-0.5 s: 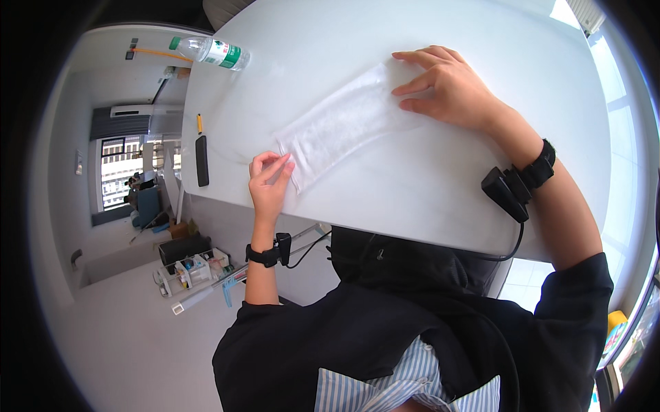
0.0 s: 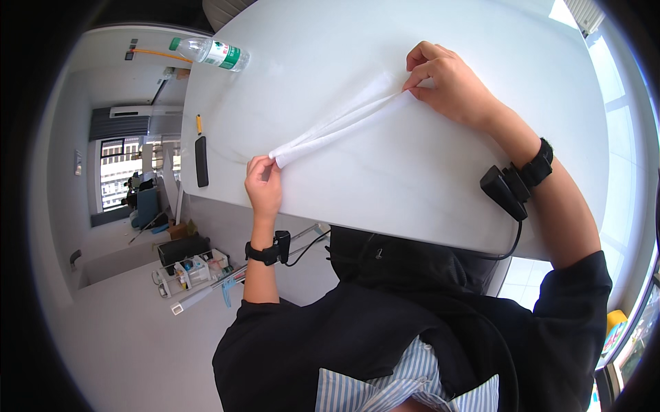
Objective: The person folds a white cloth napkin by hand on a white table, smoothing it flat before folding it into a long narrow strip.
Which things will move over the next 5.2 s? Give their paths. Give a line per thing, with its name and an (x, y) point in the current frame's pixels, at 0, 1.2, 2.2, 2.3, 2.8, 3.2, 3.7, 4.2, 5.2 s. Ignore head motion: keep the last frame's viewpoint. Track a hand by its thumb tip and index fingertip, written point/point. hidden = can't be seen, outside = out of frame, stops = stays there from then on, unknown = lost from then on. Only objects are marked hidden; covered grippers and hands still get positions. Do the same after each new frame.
white cloth napkin: (338, 124) (341, 130) (343, 124) (337, 126) (354, 119) (355, 127) (353, 125) (355, 123) (338, 124)
left hand: (278, 162)/(276, 160) (295, 183)/(286, 142) (288, 167)/(292, 155) (284, 167)/(286, 155) (337, 161)/(345, 138) (311, 178)/(306, 168) (310, 180)/(303, 169) (306, 175)/(300, 172) (249, 182)/(259, 171)
right hand: (416, 87)/(410, 87) (414, 120)/(401, 82) (404, 90)/(387, 86) (401, 95)/(386, 90) (420, 88)/(396, 87) (418, 79)/(402, 76) (418, 76)/(409, 72) (416, 77)/(412, 75) (405, 61)/(405, 75)

